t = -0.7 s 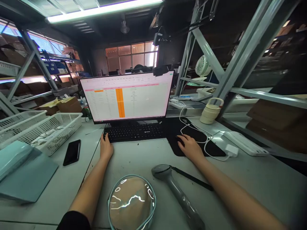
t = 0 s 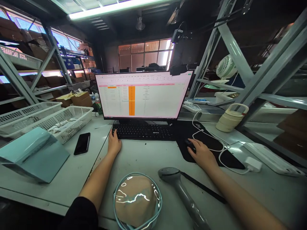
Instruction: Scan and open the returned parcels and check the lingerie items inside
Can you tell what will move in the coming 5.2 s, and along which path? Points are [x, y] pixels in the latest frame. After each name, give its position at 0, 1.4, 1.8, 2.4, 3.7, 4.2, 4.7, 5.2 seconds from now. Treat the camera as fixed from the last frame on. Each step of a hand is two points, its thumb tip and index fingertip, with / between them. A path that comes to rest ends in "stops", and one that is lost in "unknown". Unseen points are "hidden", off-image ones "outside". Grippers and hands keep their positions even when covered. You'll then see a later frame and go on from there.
light blue Sbeauty box: [37, 154] [42, 156] [124, 205] hidden [90, 166] [89, 167] [88, 166] [69, 161]
left hand: [119, 140]/[116, 130] [49, 169]/[44, 160] [98, 204]/[112, 202] unknown
right hand: [189, 146]/[188, 139] [194, 189]/[190, 166] [154, 194]/[154, 172] [170, 201]/[169, 176] [189, 146]/[188, 142] stops

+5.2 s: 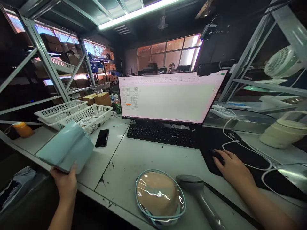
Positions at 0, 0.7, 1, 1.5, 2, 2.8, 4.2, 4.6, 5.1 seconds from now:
light blue Sbeauty box: [92, 151] [74, 143] stops

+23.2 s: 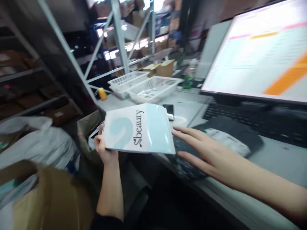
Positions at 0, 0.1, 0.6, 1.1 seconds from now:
light blue Sbeauty box: [138, 129] [160, 128] [170, 135] [156, 130]
left hand: [101, 134]/[103, 136] [120, 135]/[121, 138] [134, 140]/[135, 142] [150, 142]/[155, 139]
right hand: [193, 155]/[180, 135] [196, 149]/[183, 128] [205, 151]/[197, 119] [194, 137]/[186, 128]

